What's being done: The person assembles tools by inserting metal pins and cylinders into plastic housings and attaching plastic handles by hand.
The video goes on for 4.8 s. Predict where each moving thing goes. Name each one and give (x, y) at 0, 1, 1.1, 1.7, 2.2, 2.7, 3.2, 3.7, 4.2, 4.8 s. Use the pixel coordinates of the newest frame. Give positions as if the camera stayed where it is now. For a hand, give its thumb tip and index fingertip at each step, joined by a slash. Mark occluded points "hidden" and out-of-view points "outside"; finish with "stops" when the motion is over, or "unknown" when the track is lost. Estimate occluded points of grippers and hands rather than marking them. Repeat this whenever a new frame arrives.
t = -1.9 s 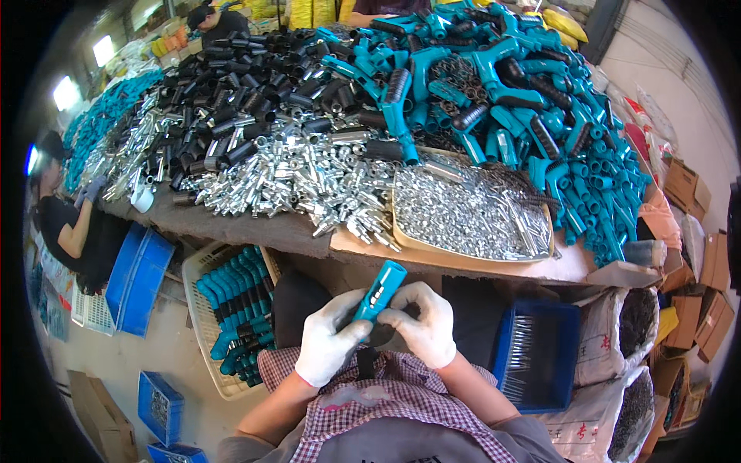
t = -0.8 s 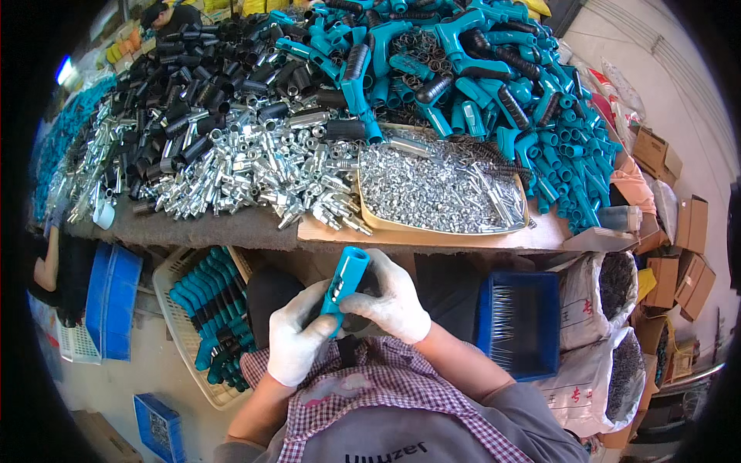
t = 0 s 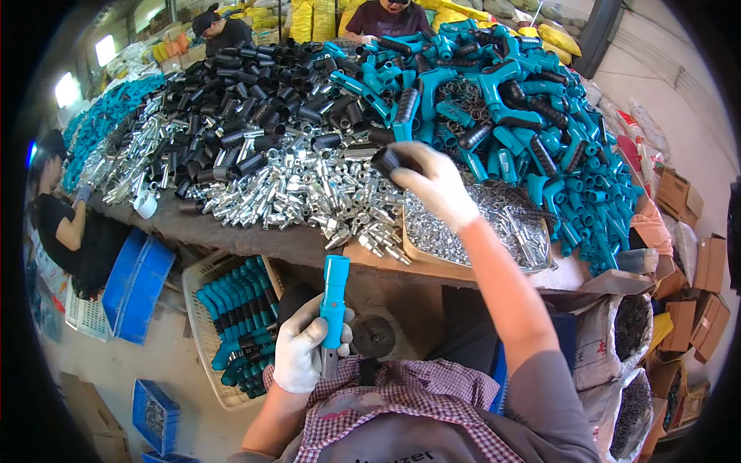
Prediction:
teal housing with metal barrel: (333, 303) (394, 331) (396, 334) (382, 338) (385, 338) (383, 337) (384, 334) (399, 341) (398, 327) (378, 330)
black grip sleeve: (396, 164) (410, 300) (414, 303) (397, 330) (399, 330) (398, 329) (399, 326) (423, 334) (413, 320) (393, 321)
coil spring: hidden hidden hidden hidden hidden hidden (543, 226) (502, 257) (439, 298) (419, 297)
teal pistol handle with black grip: hidden hidden hidden hidden hidden hidden hidden hidden (559, 197) (583, 210)
left hand: (320, 320)/(335, 294) (389, 330)/(397, 318) (393, 329)/(398, 313) (396, 357)/(391, 319) (405, 357)/(394, 318) (400, 354)/(391, 315) (404, 354)/(393, 312) (418, 360)/(409, 314) (429, 349)/(401, 303) (408, 349)/(385, 305)
right hand: (404, 183)/(396, 163) (423, 307)/(416, 269) (420, 315)/(415, 277) (541, 224)/(538, 220) (530, 222)/(534, 218) (540, 224)/(539, 221) (540, 221)/(539, 219) (442, 312)/(433, 304) (545, 207)/(556, 197) (589, 198)/(589, 188)

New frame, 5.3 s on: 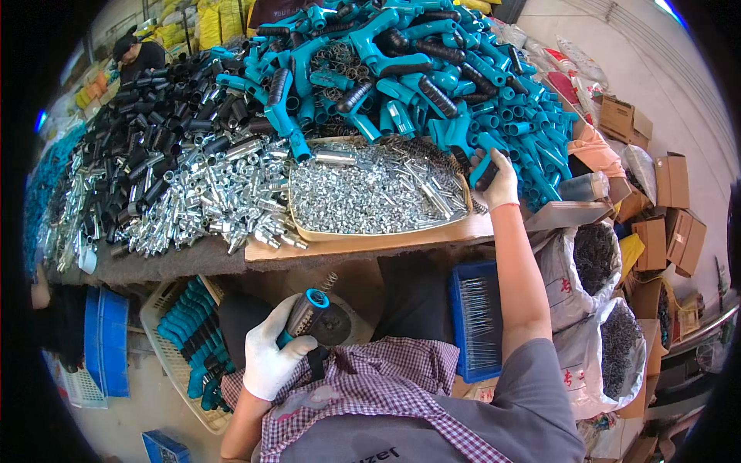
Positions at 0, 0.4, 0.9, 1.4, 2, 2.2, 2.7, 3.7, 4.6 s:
teal housing with metal barrel: (293, 328) (281, 336) (267, 346) (271, 389) (276, 376) (246, 352) (252, 346) (310, 336) (347, 294)
black grip sleeve: (304, 314) (297, 322) (288, 331) (297, 378) (300, 368) (255, 341) (257, 339) hidden (362, 329)
coil spring: (328, 284) (321, 294) (313, 308) hidden hidden hidden hidden hidden hidden
teal pistol handle with black grip: (485, 171) (496, 172) (362, 293) (339, 312) (356, 336) (302, 300) (283, 307) (381, 311) (378, 357)
right hand: (492, 149)/(488, 146) (508, 154)/(498, 150) (360, 297)/(346, 279) (350, 367)/(322, 368) (347, 267)/(329, 256) (327, 329)/(305, 300) (318, 325)/(298, 305) (319, 341)/(325, 321) (339, 314)/(332, 290)

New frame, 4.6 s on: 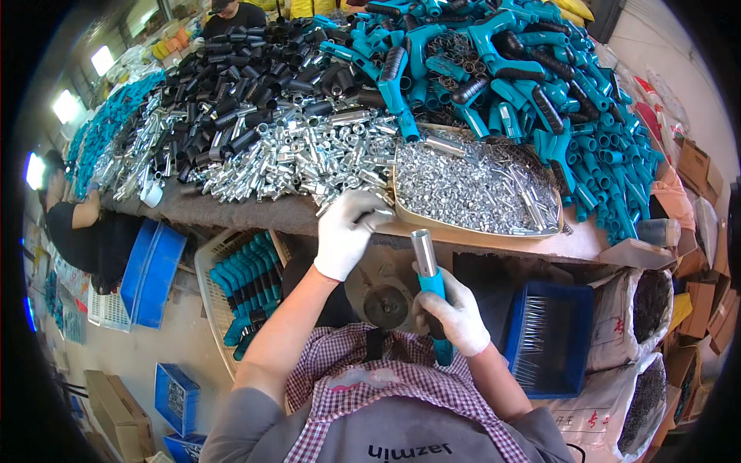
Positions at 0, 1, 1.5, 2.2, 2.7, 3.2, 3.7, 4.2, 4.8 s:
teal housing with metal barrel: (431, 281) (399, 313) (407, 322) (399, 318) (403, 312) (413, 326) (436, 361) (437, 365) (391, 282)
black grip sleeve: (437, 318) hidden hidden hidden hidden hidden hidden hidden (373, 294)
teal pistol handle with black grip: (443, 350) (474, 322) (480, 319) (488, 309) (491, 302) (478, 310) hidden hidden (346, 317)
metal nozzle fitting: (377, 214) (342, 286) (353, 309) (340, 306) (338, 299) (354, 317) hidden hidden (406, 267)
left hand: (377, 219)/(376, 209) (356, 297)/(352, 280) (352, 321)/(357, 301) (358, 326)/(355, 303) (357, 320)/(351, 295) (363, 346)/(377, 326) (364, 370)/(388, 356) (358, 379)/(381, 375) (347, 333)/(347, 293)
right hand: (420, 299)/(416, 274) (389, 325)/(389, 306) (391, 335)/(395, 313) (387, 332)/(393, 309) (381, 332)/(394, 313) (400, 343)/(402, 335) (410, 364)/(403, 361) (415, 375)/(408, 370) (414, 257)/(407, 259)

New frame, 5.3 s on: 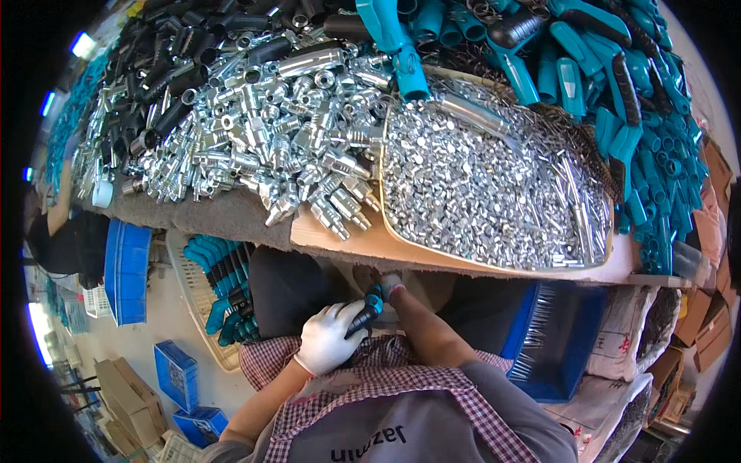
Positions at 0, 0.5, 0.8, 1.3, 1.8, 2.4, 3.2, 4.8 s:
teal housing with metal barrel: (374, 300) (409, 275) (375, 275) (296, 272) (197, 264) (249, 255) hidden hidden
black grip sleeve: (364, 316) (401, 285) (366, 286) (286, 283) (189, 274) (238, 269) hidden hidden
teal pistol handle with black grip: (347, 328) hidden hidden hidden (176, 302) (224, 289) hidden hidden
metal nozzle fitting: hidden hidden hidden hidden (205, 254) (268, 234) hidden hidden
left hand: (364, 334)/(361, 305) (404, 306)/(395, 276) (386, 300)/(378, 288) (391, 301)/(385, 288) (190, 319)/(171, 302) (223, 292)/(217, 286) (204, 102)/(210, 86) (295, 54)/(298, 55)
right hand: (370, 289)/(371, 281) (411, 248)/(404, 241) (382, 259)/(384, 252) (390, 249)/(392, 243) (434, 274)/(428, 272) (399, 295)/(400, 290) (348, 55)/(343, 51) (328, 254)/(324, 215)

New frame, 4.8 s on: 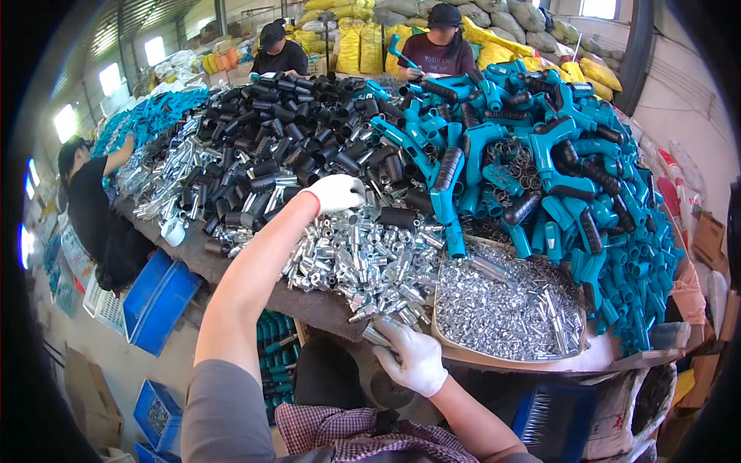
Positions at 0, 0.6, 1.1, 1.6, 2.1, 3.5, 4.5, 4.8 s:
metal cylinder: (377, 337) (377, 337) (373, 337) (413, 360) (394, 405) (408, 432) (415, 413) (423, 418)
slim metal insert: hidden hidden (387, 181) (352, 309) (365, 397) (389, 427) (391, 417) (392, 417)
left hand: (358, 201)/(357, 201) (372, 188)/(372, 187) (385, 179)/(384, 175) (316, 279)/(315, 278) (402, 430)/(399, 392) (402, 438)/(410, 420) (400, 422)/(406, 404) (413, 428)/(423, 411)
right hand: (374, 351)/(377, 324) (373, 350)/(377, 325) (370, 349)/(373, 322) (407, 377)/(410, 350) (400, 406)/(384, 402) (432, 431)/(413, 412) (518, 441)/(518, 437) (519, 444)/(520, 438)

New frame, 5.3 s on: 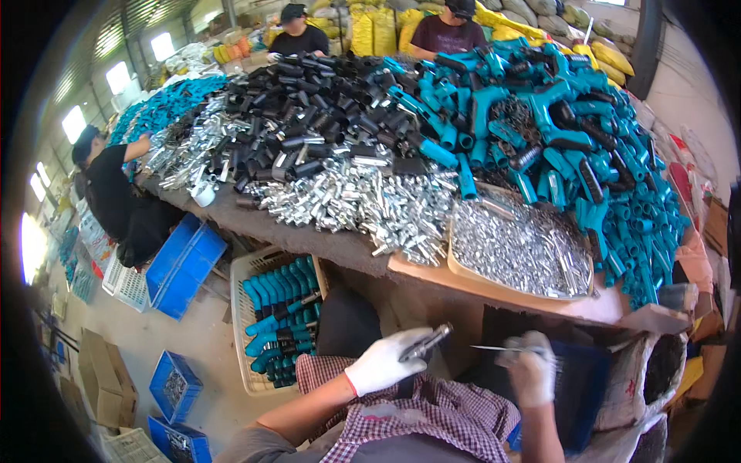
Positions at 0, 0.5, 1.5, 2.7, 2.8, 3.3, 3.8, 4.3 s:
metal cylinder: (431, 340) (374, 307) (406, 357) (412, 348) (412, 345) (411, 341) (404, 340) (412, 332)
slim metal insert: (411, 352) (355, 328) (373, 362) (378, 355) (377, 353) (375, 351) (369, 350) (379, 341)
long metal pin: (507, 348) (401, 344) (452, 348) hidden hidden hidden hidden hidden
teal tubular housing: (465, 178) (465, 178) (465, 178) (465, 178) (465, 178) (469, 178) (472, 178) (475, 308)
left hand: (421, 364)/(427, 331) (365, 334)/(366, 301) (393, 373)/(394, 346) (395, 364)/(397, 345) (393, 362)/(395, 343) (392, 359)/(392, 340) (387, 358)/(387, 339) (393, 352)/(394, 329)
right hand: (520, 352)/(524, 343) (406, 357)/(403, 337) (451, 357)/(452, 346) (483, 292)/(474, 281) (513, 244)/(508, 235) (450, 151)/(454, 149) (469, 158)/(476, 145) (502, 296)/(497, 281)

